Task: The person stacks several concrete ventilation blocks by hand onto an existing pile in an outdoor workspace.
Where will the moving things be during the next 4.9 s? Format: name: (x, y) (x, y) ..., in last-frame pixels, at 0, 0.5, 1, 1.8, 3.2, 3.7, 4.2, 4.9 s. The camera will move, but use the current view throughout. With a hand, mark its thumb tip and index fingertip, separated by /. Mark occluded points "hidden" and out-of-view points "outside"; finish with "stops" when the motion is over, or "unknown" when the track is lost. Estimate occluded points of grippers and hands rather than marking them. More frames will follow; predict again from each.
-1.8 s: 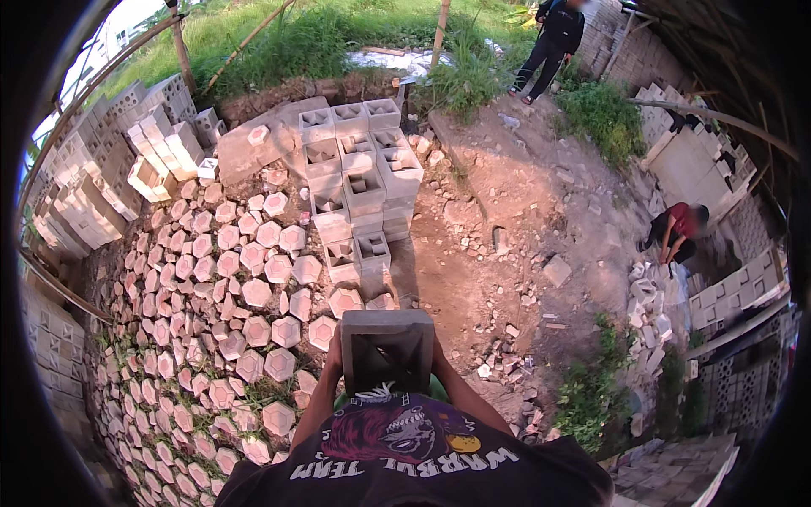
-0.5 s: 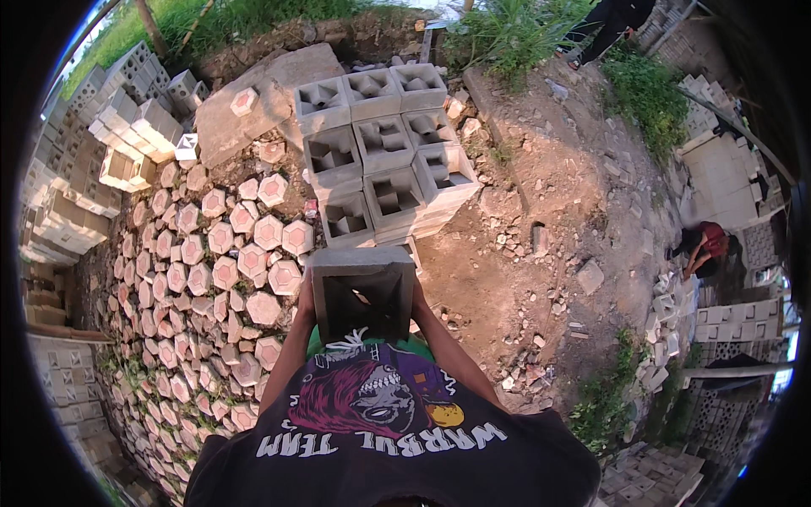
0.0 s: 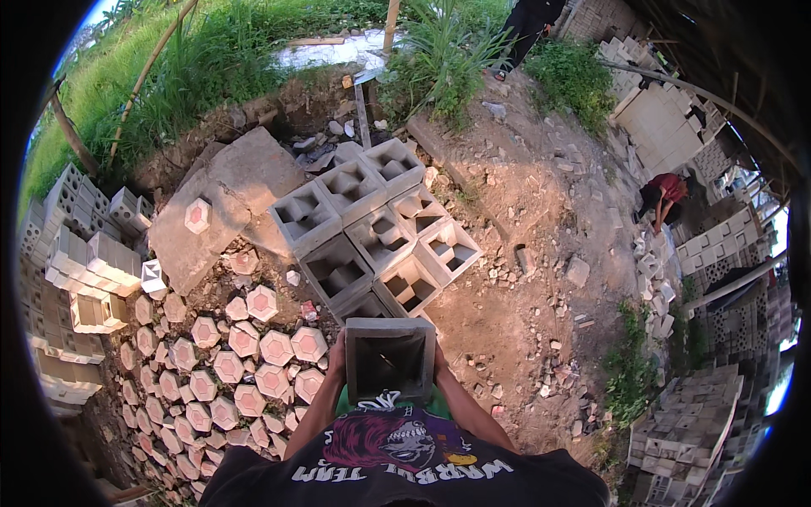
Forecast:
concrete ventilation block with diagonal pattern: (389, 360) (390, 358) (376, 352) (367, 335) (366, 324) (373, 320) (373, 320) hidden
left hand: (341, 331)/(359, 335) (338, 351)/(355, 352) (342, 361)/(354, 355) (337, 344)/(349, 340) (334, 327)/(346, 324) (362, 342)/(373, 347) (435, 359)/(444, 366) (521, 433)/(503, 439)
right hand: (429, 334)/(408, 333) (416, 323)/(397, 329) (386, 336)/(390, 325) (387, 330)/(394, 323) (402, 322)/(387, 318) (369, 341)/(361, 346) (432, 362)/(428, 359) (495, 476)/(477, 477)

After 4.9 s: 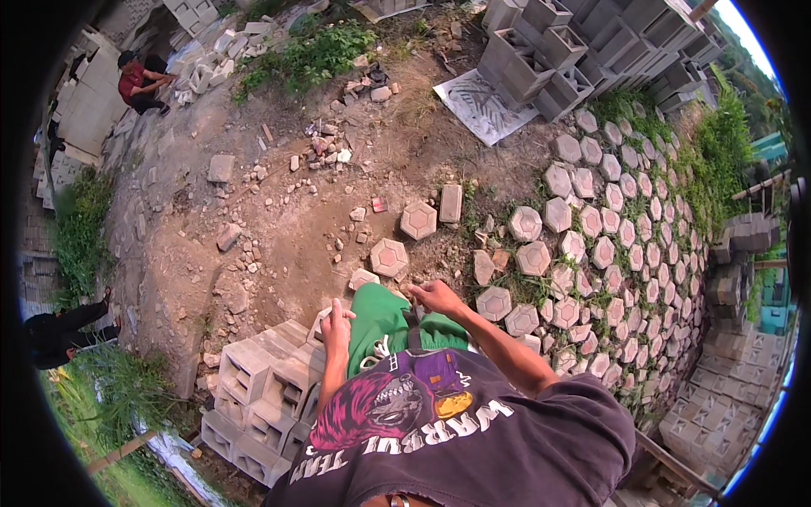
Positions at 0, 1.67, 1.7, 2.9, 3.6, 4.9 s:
concrete ventilation block with diagonal pattern: (561, 48) (561, 48) (561, 48) (566, 43) (565, 57) (539, 98)
left hand: (337, 301)/(353, 318) (443, 40)/(450, 48) (451, 42)/(458, 51) (554, 44)/(547, 61) (538, 47)/(546, 58) (518, 133)/(518, 126)
right hand: (410, 288)/(420, 303) (466, 56)/(465, 59) (470, 60)/(470, 62) (575, 50)/(580, 49) (578, 58)/(569, 53) (507, 72)/(510, 88)

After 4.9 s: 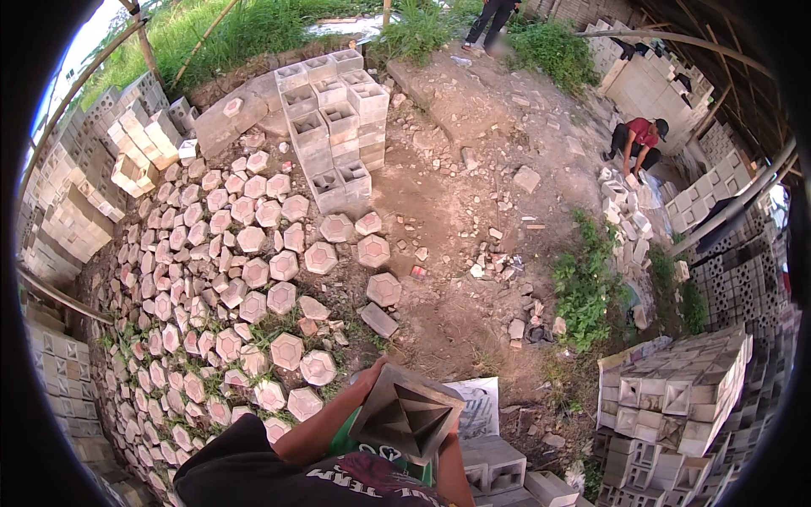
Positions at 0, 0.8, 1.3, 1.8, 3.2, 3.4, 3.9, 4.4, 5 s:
concrete ventilation block with diagonal pattern: (405, 416) (426, 294) (423, 243) (399, 158) (381, 100) (369, 97) (337, 100) (332, 103) (334, 109)
left hand: (381, 359)/(391, 374) (361, 285)/(382, 282) (366, 240)/(385, 238) (364, 143)/(381, 150) (349, 110)/(356, 117) (343, 107)/(348, 114) (322, 108)/(321, 118) (313, 118)/(321, 122) (322, 129)/(316, 129)
right hand: (451, 394)/(432, 389) (432, 252)/(416, 263) (438, 217)/(425, 228) (427, 160)/(415, 168) (394, 113)/(387, 120) (385, 109)/(378, 116) (348, 108)/(356, 116) (341, 109)/(349, 113) (344, 125)/(356, 131)

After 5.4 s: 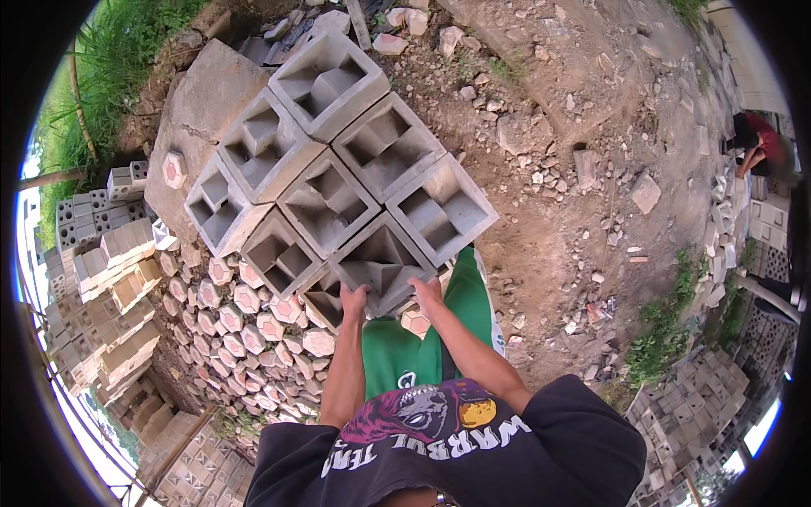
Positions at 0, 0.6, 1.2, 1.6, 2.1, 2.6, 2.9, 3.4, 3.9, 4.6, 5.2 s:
left hand: (368, 288)/(357, 276) (369, 283)/(347, 282) (417, 309)/(419, 307) (421, 372)/(421, 377) (574, 392)/(563, 387) (599, 439)/(596, 434) (602, 457)/(598, 455) (582, 469)/(581, 465) (574, 498)/(579, 493) (572, 502)/(572, 497) (554, 495)/(553, 487)
right hand: (409, 279)/(415, 277) (402, 291)/(414, 284) (455, 315)/(455, 307) (474, 381)/(475, 373) (542, 405)/(539, 397) (590, 445)/(584, 436) (601, 448)/(594, 445) (583, 464)/(574, 467) (570, 494)/(565, 493) (550, 500)/(545, 498) (544, 495)/(536, 493)

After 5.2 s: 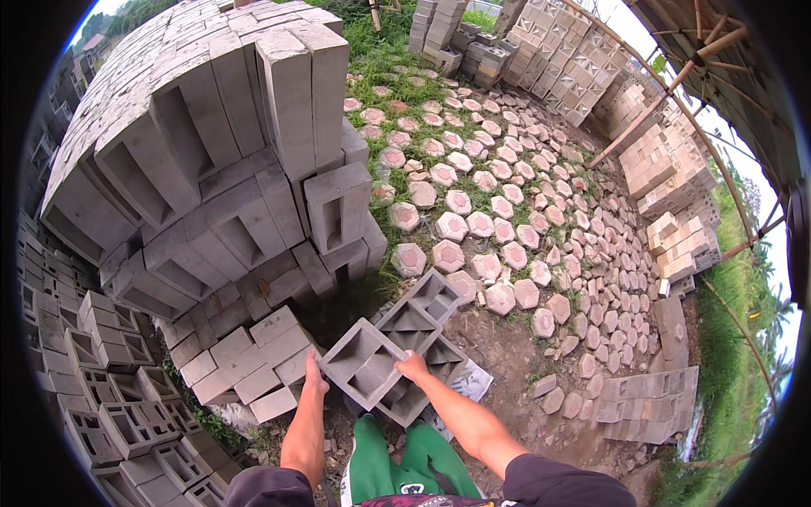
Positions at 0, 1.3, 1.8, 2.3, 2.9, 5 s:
concrete ventilation block with curved pattern: (364, 363) (366, 387) (367, 415) (444, 476) outside (672, 374)
left hand: (318, 351)/(328, 357) (320, 358)/(331, 381) (336, 381)/(341, 390) (448, 438)/(449, 446) (544, 484)/(534, 493) (671, 351)/(669, 360)
right hand: (398, 364)/(408, 352) (407, 367)/(394, 375) (430, 394)/(410, 397) (492, 478)/(471, 465) outside (680, 390)/(676, 381)

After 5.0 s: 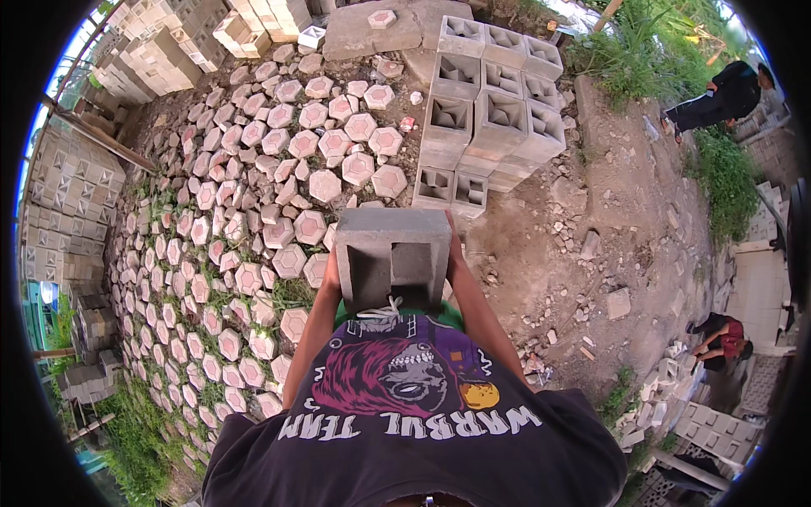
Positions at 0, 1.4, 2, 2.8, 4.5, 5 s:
concrete ventilation block with curved pattern: (393, 260) (394, 72) (425, 92) (429, 130) (439, 127) (441, 123)
left hand: (340, 238)/(362, 235) (389, 45)/(401, 55) (432, 64)/(431, 76) (442, 101)/(442, 106) (434, 102)/(433, 105) (429, 107)/(420, 109)
right hand: (449, 211)/(420, 215) (449, 59)/(427, 60) (463, 115)/(456, 109) (452, 166)/(443, 157) (456, 156)/(452, 151) (445, 141)/(434, 149)

